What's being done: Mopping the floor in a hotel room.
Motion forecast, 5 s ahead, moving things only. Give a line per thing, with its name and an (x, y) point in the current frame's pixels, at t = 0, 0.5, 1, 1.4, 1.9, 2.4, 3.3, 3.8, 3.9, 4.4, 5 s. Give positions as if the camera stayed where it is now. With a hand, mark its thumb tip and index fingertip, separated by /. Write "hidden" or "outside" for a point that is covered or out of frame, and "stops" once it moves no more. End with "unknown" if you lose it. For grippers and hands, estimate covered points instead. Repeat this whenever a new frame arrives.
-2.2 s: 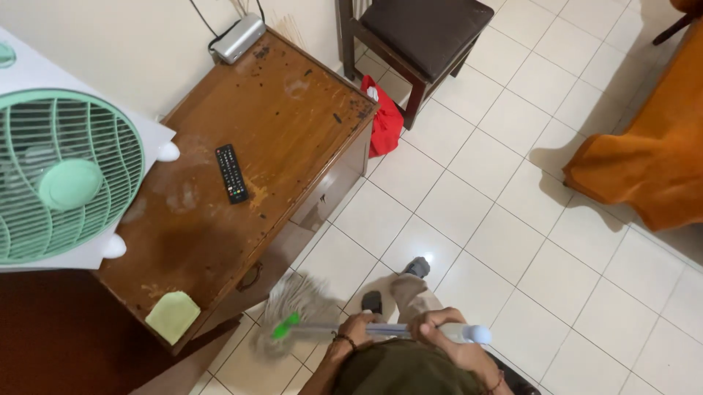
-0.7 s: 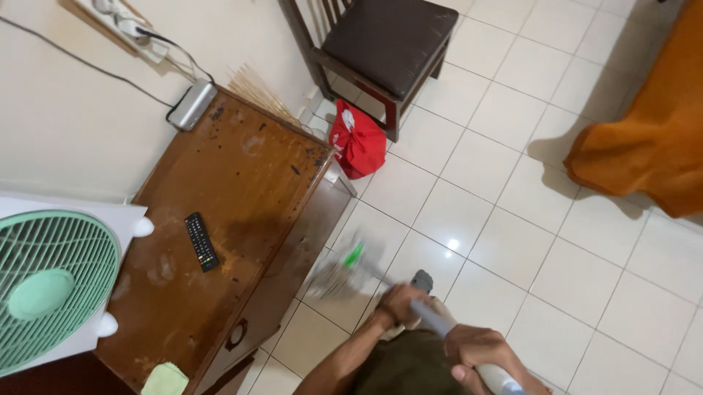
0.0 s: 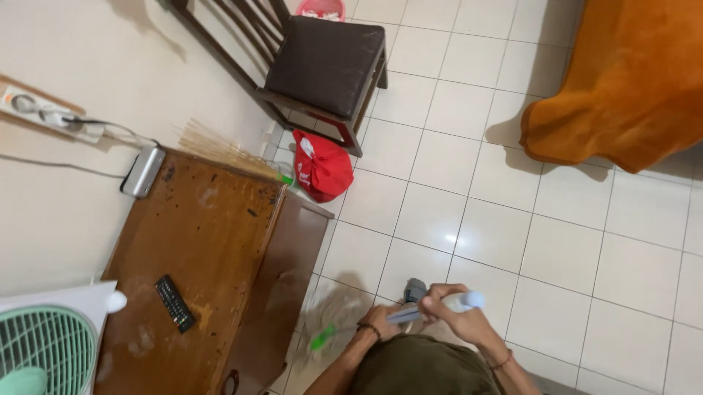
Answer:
string mop with light blue handle and green clamp: (349, 328) (395, 226) (459, 249) (520, 378) (522, 316) outside outside outside outside outside outside
left hand: (403, 320)/(401, 313) (417, 255)/(425, 252) (460, 305)/(474, 303) outside (473, 343)/(483, 355) outside outside outside outside outside outside
right hand: (427, 300)/(440, 318) (429, 309)/(448, 320) (509, 386)/outside outside outside outside outside outside outside outside outside

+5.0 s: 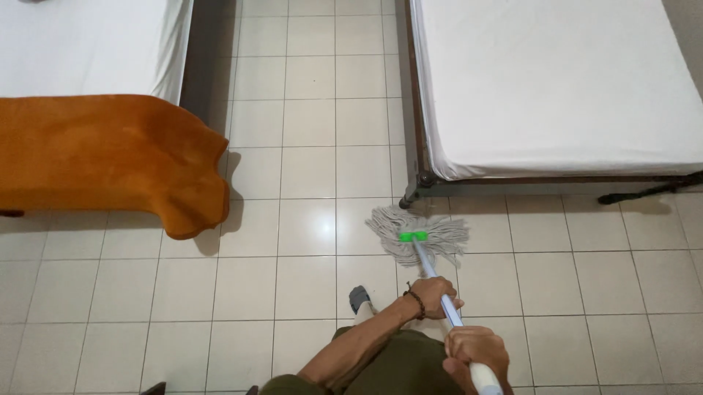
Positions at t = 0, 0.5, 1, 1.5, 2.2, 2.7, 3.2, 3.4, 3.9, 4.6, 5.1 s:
string mop with light blue handle and green clamp: (424, 262) (328, 280) (347, 241) (325, 303) (374, 217) (383, 176) (369, 157) (316, 193) (391, 123) (297, 161) (369, 95)
left hand: (461, 305)/(448, 305) (386, 289)/(383, 291) (396, 267)/(386, 270) (381, 302)/(381, 303) (424, 247)/(416, 249) (424, 212)/(413, 218) (413, 201)/(415, 197) (361, 220)/(364, 217) (422, 174)/(412, 178) (355, 198)/(354, 195) (404, 149)/(399, 151)
right hand: (440, 352)/(467, 365) (440, 311)/(445, 327) (416, 329)/(430, 334) (424, 270)/(432, 296) (460, 236)/(480, 247) (446, 207)/(451, 220) (442, 184)/(457, 195) (416, 180)/(425, 197) (400, 158)/(412, 162) (387, 152)/(395, 168) (371, 132)/(389, 136)

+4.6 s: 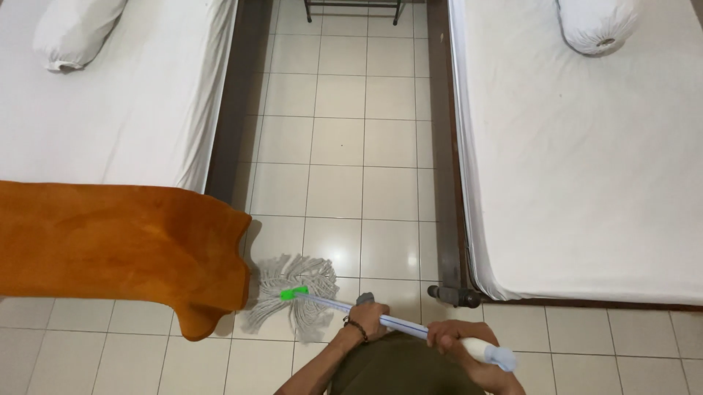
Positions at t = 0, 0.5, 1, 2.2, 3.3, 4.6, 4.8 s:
string mop with light blue handle and green clamp: (332, 304) (408, 236) (348, 314) (433, 194) (440, 148) (405, 167) (403, 166)
left hand: (389, 328)/(387, 323) (441, 274)/(435, 274) (407, 323)/(411, 318) (450, 247)/(456, 244) (416, 213)/(427, 215) (421, 226)/(426, 226) (421, 227)/(426, 220)
right hand: (440, 341)/(447, 353) (426, 335)/(443, 330) (476, 304)/(475, 329) (478, 269)/(486, 281) (396, 200)/(399, 212) (456, 214)/(464, 231) (460, 207)/(465, 220)

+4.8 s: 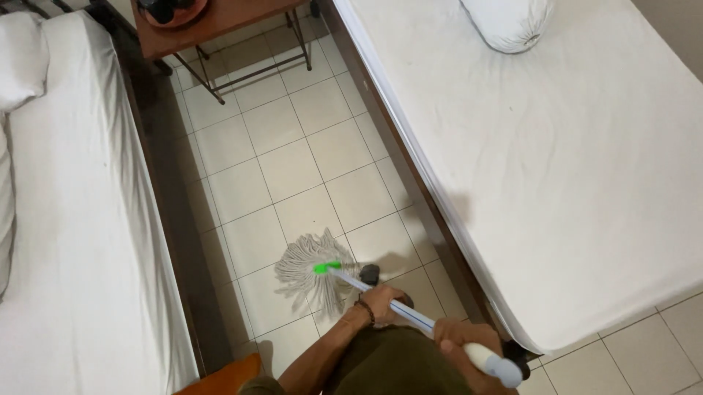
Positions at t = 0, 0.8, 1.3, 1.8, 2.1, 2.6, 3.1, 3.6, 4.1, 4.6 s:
string mop with light blue handle and green clamp: (354, 281) (444, 326) (397, 228) (410, 279) (385, 217) (390, 209) (395, 192) (331, 183) (337, 130) (392, 230)
left hand: (402, 316)/(403, 303) (472, 367)/(476, 362) (415, 292)/(427, 285) (434, 333)/(447, 332) (400, 278)/(418, 280) (414, 276)/(429, 268) (415, 248)/(433, 248) (383, 229)/(384, 224) (396, 195)/(392, 188) (427, 281)/(442, 280)
right hand: (441, 342)/(454, 354) (478, 357)/(481, 365) (411, 334)/(429, 350) (426, 299)/(437, 309) (381, 255)/(388, 275) (408, 272)/(413, 279) (366, 262)/(384, 273) (394, 206)/(412, 211) (405, 212)/(424, 231) (423, 250)/(429, 264)

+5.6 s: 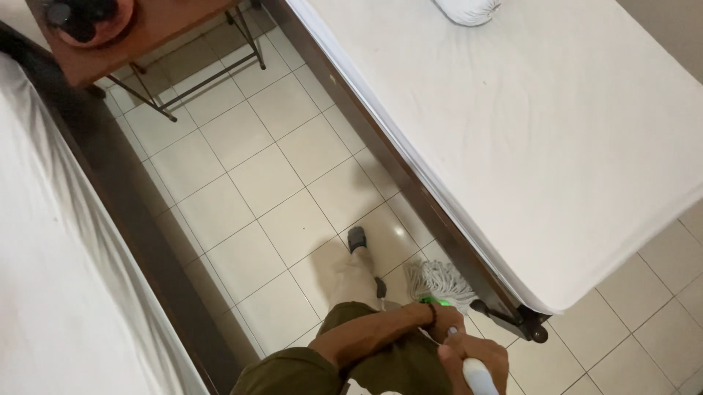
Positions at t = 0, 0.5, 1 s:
string mop with light blue handle and green clamp: (439, 305) (299, 231) (322, 228)
left hand: (446, 340)/(456, 343) (358, 283)/(356, 278) (367, 279)/(366, 271)
right hand: (450, 349)/(465, 371) (412, 354)/(420, 369) (382, 363)/(404, 370)

